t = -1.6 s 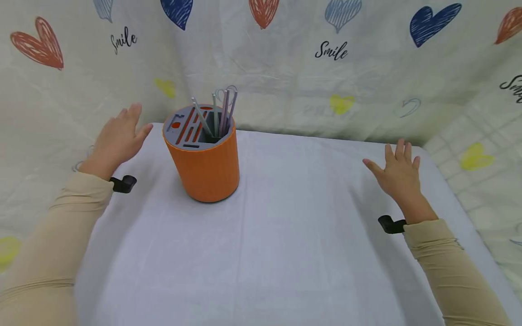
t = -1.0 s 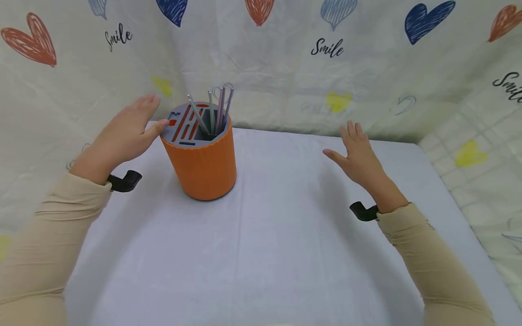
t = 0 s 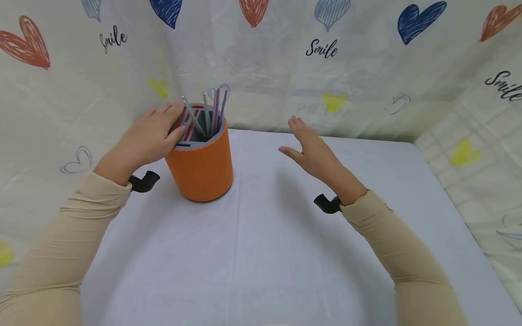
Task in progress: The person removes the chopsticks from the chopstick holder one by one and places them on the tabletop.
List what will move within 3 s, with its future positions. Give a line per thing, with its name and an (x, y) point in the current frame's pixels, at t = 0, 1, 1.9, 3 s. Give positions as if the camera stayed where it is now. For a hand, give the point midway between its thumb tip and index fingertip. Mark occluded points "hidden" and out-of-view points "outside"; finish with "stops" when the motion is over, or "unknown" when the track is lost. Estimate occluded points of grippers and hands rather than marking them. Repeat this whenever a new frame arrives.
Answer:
purple chopstick: (223, 109) (223, 109) (222, 109) (261, 58)
right hand: (292, 134) (243, 115) (226, 108) (278, 33)

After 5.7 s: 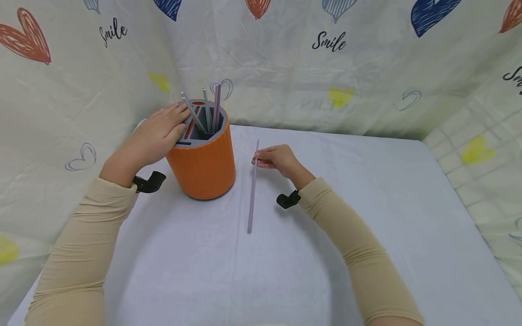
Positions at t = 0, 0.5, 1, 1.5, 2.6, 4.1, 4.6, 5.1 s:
purple chopstick: (218, 107) (218, 107) (218, 107) (218, 107) (218, 107) (218, 107) (221, 96) (229, 68)
right hand: (262, 155) (259, 161) (260, 163) (258, 165) (262, 149) (222, 101) (224, 83) (236, 45)

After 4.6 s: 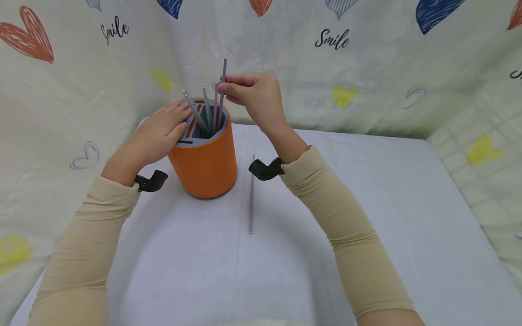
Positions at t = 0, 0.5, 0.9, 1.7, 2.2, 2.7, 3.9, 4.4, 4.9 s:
purple chopstick: (223, 94) (231, 66) (243, 56) (284, 94) (282, 131) (280, 162) (272, 184) (269, 188) (268, 190)
right hand: (226, 81) (238, 42) (257, 26) (303, 55) (296, 94) (289, 126) (281, 150) (276, 158) (275, 160)

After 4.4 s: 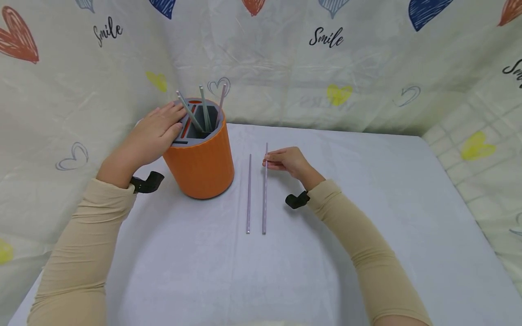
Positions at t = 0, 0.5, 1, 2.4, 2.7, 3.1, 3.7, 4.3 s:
pink chopstick: (221, 106) (221, 106) (221, 106) (221, 106) (221, 106) (220, 108) (220, 93) (244, 51)
right hand: (272, 157) (271, 159) (272, 161) (261, 126) (242, 107) (228, 99) (227, 74) (265, 6)

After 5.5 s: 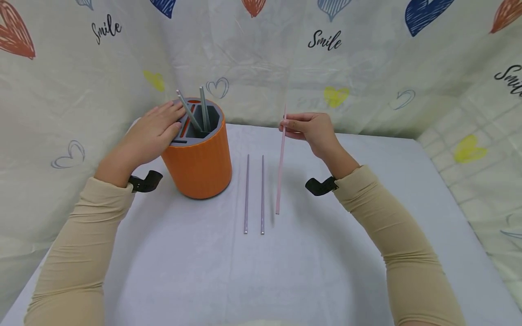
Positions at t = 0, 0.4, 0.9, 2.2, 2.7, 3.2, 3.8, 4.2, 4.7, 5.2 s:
pink chopstick: (281, 159) (281, 173) (279, 184) (278, 192) stops
blue-gray chopstick: (206, 109) (206, 109) (206, 109) (206, 109) (206, 109) (206, 109) (206, 109) (206, 109) (206, 108) (216, 88)
right hand: (289, 119) (288, 135) (286, 147) (285, 160) (285, 150) (252, 125) (221, 102) (212, 102) (210, 107) (220, 79)

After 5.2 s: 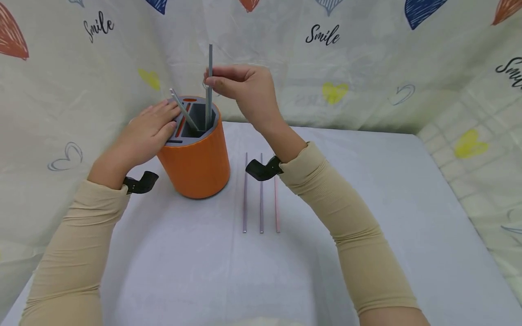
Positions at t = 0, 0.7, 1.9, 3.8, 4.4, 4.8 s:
blue-gray chopstick: (210, 85) (253, 49) (296, 116) (288, 188) stops
right hand: (214, 76) (276, 8) (307, 82) (294, 161) stops

